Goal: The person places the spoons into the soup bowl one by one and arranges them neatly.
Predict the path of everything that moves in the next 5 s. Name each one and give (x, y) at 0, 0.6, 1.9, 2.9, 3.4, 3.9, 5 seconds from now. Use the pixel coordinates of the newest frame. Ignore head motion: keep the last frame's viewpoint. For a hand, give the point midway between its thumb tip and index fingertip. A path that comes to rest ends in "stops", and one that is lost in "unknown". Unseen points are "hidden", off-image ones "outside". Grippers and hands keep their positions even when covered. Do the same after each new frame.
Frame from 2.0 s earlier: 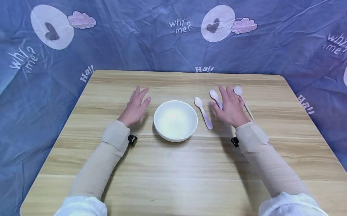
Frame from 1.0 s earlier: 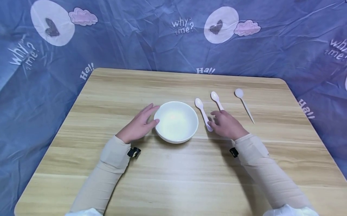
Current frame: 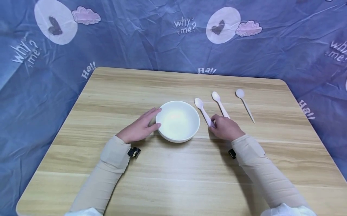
pale pink plastic spoon: (205, 114) (205, 114) (215, 103) (215, 103) (206, 111) (195, 118) (183, 121)
right hand: (215, 125) (216, 124) (232, 99) (240, 93) (228, 101) (215, 108) (212, 111)

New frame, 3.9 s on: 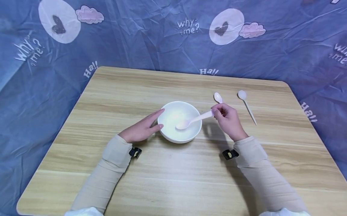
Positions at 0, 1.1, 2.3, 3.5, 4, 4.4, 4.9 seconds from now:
pale pink plastic spoon: (196, 119) (185, 122) stops
right hand: (217, 109) (214, 113) (230, 114) (234, 120) (234, 119) (234, 120) (236, 117)

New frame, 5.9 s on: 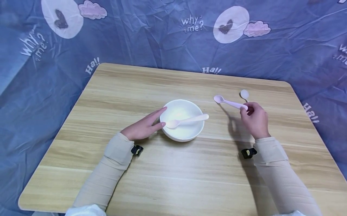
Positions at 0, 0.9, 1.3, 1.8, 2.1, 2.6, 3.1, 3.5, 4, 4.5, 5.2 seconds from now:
pale pink plastic spoon: (232, 104) (232, 105) (233, 104) (232, 100) (228, 99) (216, 102) (210, 105) (202, 108) (196, 109) (191, 111) (189, 115)
right hand: (249, 106) (254, 102) (256, 100) (257, 97) (254, 95) (242, 96) (233, 99) (224, 101) (216, 103) (210, 104) (213, 105)

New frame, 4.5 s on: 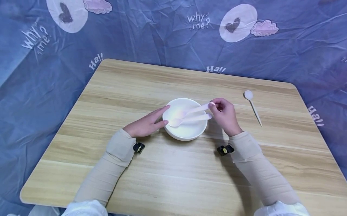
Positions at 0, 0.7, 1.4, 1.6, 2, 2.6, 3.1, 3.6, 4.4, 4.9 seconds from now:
right hand: (214, 104) (218, 105) (233, 107) (237, 107) (242, 109) (251, 113) (256, 115) (261, 114) (264, 118) (264, 119)

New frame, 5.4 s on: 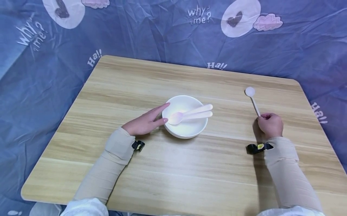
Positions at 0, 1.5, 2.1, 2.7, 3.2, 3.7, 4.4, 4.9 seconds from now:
thin grey long-handled spoon: (255, 106) (253, 107) (259, 105) (262, 105) (265, 105) (266, 106) (267, 100) (263, 98)
right hand: (265, 118) (264, 119) (271, 113) (281, 109) (285, 106) (288, 103) (289, 95) (288, 94)

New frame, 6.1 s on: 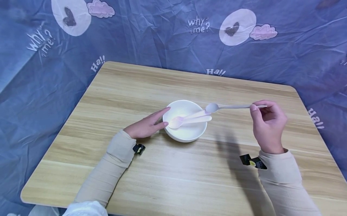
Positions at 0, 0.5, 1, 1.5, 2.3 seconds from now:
thin grey long-handled spoon: (236, 107) (228, 110) (218, 115) (206, 122) (198, 129)
right hand: (258, 105) (250, 108) (240, 115) (227, 123) (218, 130)

